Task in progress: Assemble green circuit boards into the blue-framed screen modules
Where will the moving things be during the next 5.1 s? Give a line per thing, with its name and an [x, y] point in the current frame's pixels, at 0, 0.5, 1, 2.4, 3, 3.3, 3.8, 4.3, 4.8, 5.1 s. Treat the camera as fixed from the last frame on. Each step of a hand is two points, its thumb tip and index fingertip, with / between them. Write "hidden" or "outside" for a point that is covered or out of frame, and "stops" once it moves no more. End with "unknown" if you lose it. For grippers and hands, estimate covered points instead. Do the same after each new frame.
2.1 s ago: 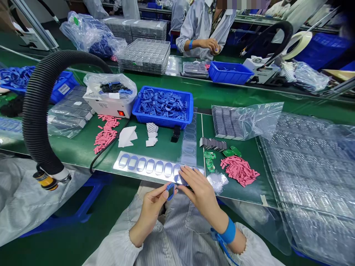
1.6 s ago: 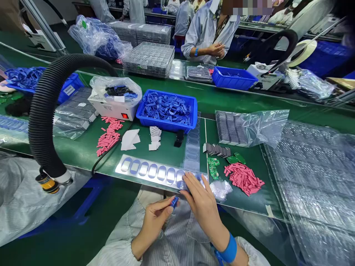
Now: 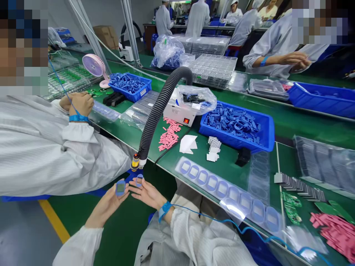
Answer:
blue-framed screen module: [120, 188] [125, 192] [143, 175] [277, 221] [282, 227] [290, 234] [297, 245] [306, 246] [298, 245] outside
blue oval film with clear window: [140, 177] [140, 173] [152, 192] outside [329, 245] [337, 250] [346, 261] hidden hidden hidden
left hand: [122, 186]/[124, 176] [126, 189]/[129, 181] [140, 175]/[143, 170] [259, 209]/[291, 215] [285, 236]/[274, 216] [288, 240]/[288, 226] [288, 251]/[296, 237] [296, 264]/[316, 244] [279, 253]/[331, 246] outside/[340, 260]
right hand: [142, 178]/[135, 180] [144, 171]/[136, 173] [152, 189]/[146, 191] outside/[322, 237] [292, 255]/[316, 225] [292, 252]/[322, 229] [294, 262]/[322, 233] [283, 246]/[303, 224] [279, 245]/[307, 232] [315, 265]/[308, 252]

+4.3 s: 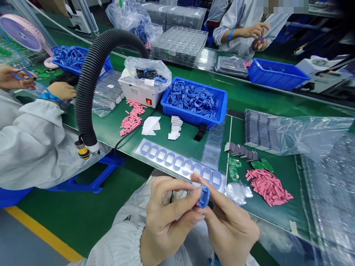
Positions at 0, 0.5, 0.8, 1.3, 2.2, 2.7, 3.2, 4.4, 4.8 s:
blue-framed screen module: [203, 197] [200, 197] [207, 215] [197, 204] [194, 203] [194, 192] [197, 187] [200, 195] [210, 208]
left hand: [195, 212]/[201, 193] [189, 207]/[206, 193] [191, 217]/[211, 202] [189, 204]/[199, 199] [192, 207]/[192, 202] [188, 193]/[191, 194] [191, 190]/[195, 187] [197, 206]/[199, 185] [200, 197]/[209, 181]
right hand: [194, 201]/[203, 180] [197, 200]/[206, 186] [210, 210]/[204, 201] [203, 204]/[195, 198] [202, 202]/[200, 198] [200, 194]/[195, 190] [192, 192]/[201, 182] [206, 196]/[208, 190] [212, 197]/[204, 193]

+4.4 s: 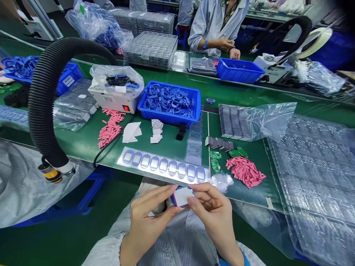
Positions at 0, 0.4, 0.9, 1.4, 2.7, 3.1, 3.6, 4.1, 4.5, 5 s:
blue-framed screen module: [182, 197] [192, 208] [185, 210] [189, 202] [180, 196] [181, 197] [180, 199] [177, 196] [185, 201] [188, 208]
green circuit board: [215, 166] [215, 166] [218, 161] [208, 169] [180, 198] [181, 199] [180, 199] [177, 203] [183, 206] [185, 214]
left hand: [180, 208]/[179, 187] [181, 199]/[190, 180] [179, 203]/[189, 195] [184, 199]/[192, 186] [180, 207]/[179, 184] [181, 207]/[180, 184] [184, 211]/[179, 186] [178, 200]/[176, 188] [183, 206]/[182, 194] [181, 218]/[185, 200]
right hand: [187, 196]/[189, 190] [193, 196]/[186, 194] [212, 160]/[219, 161] [213, 164]/[212, 161] [189, 207]/[186, 189] [190, 208]/[188, 190] [189, 211]/[187, 194] [190, 210]/[179, 198] [187, 203]/[185, 197] [189, 210]/[186, 202]

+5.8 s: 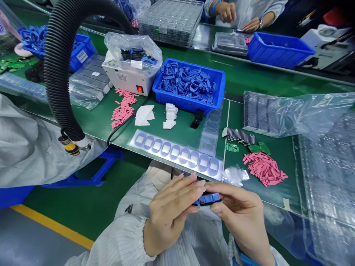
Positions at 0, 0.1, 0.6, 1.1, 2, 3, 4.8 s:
blue-framed screen module: [207, 199] [207, 197] [201, 182] [201, 183] [196, 183] [200, 185] [258, 91]
green circuit board: [202, 193] [202, 192] [201, 188] [202, 184] [198, 189] [200, 190] hidden
left hand: [194, 208]/[202, 189] [195, 207]/[200, 185] [193, 185]/[198, 173] [200, 194]/[199, 170] [195, 185]/[197, 177] [192, 186]/[200, 177] unknown
right hand: [206, 204]/[207, 188] [206, 200]/[205, 186] [202, 187]/[204, 175] [205, 195]/[208, 176] [203, 199]/[208, 181] [206, 188]/[202, 181] [253, 86]/[259, 84]

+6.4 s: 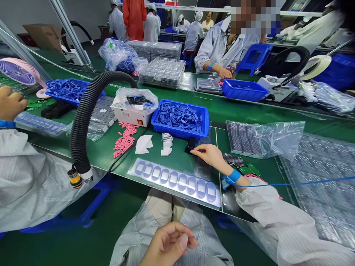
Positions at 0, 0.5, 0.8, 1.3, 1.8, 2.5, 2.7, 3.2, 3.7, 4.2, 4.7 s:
dark rectangular LCD screen: [189, 150] [206, 221] [208, 225] [207, 219] [206, 221] [202, 204] [206, 203] [211, 208] [223, 234] [221, 229] [222, 230]
left hand: [189, 234]/[194, 238] [194, 215]/[216, 220] [210, 233]/[219, 217] [210, 230]/[217, 211] [210, 233]/[216, 211] [207, 209]/[204, 196] [208, 207]/[204, 195] [215, 214]/[211, 201] [219, 233]/[239, 240] [232, 245]/[229, 216] [229, 253]/[230, 224]
right hand: [192, 150]/[194, 153] [207, 212]/[210, 219] [217, 216]/[222, 219] [218, 212]/[214, 216] [216, 213]/[213, 217] [247, 219]/[246, 222] [243, 198]/[246, 200] [222, 222]/[229, 196] [226, 255]/[224, 227] [228, 220]/[227, 225] [225, 221]/[226, 226]

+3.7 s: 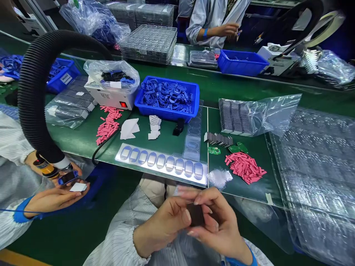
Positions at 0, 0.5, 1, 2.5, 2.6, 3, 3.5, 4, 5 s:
dark rectangular LCD screen: [195, 215] [196, 209] [198, 210] [191, 179] [201, 175] [214, 161] [212, 162] [213, 162] [177, 190]
empty blue plastic frame: hidden hidden hidden hidden hidden hidden [175, 89] [183, 146] [175, 190]
left hand: [191, 215]/[214, 217] [204, 224]/[206, 196] [204, 228]/[207, 203] [191, 191]/[197, 161] [192, 187]/[193, 150] [176, 98]/[176, 96] [185, 82]/[181, 88] [189, 131]/[195, 137] [164, 159]/[185, 188]
right hand: [197, 234]/[199, 207] [206, 198]/[204, 205] [203, 199]/[203, 205] [194, 189]/[190, 176] [201, 180]/[199, 171] [216, 164]/[214, 159] [216, 165]/[213, 160] [216, 165]/[214, 160] [183, 197]/[180, 182]

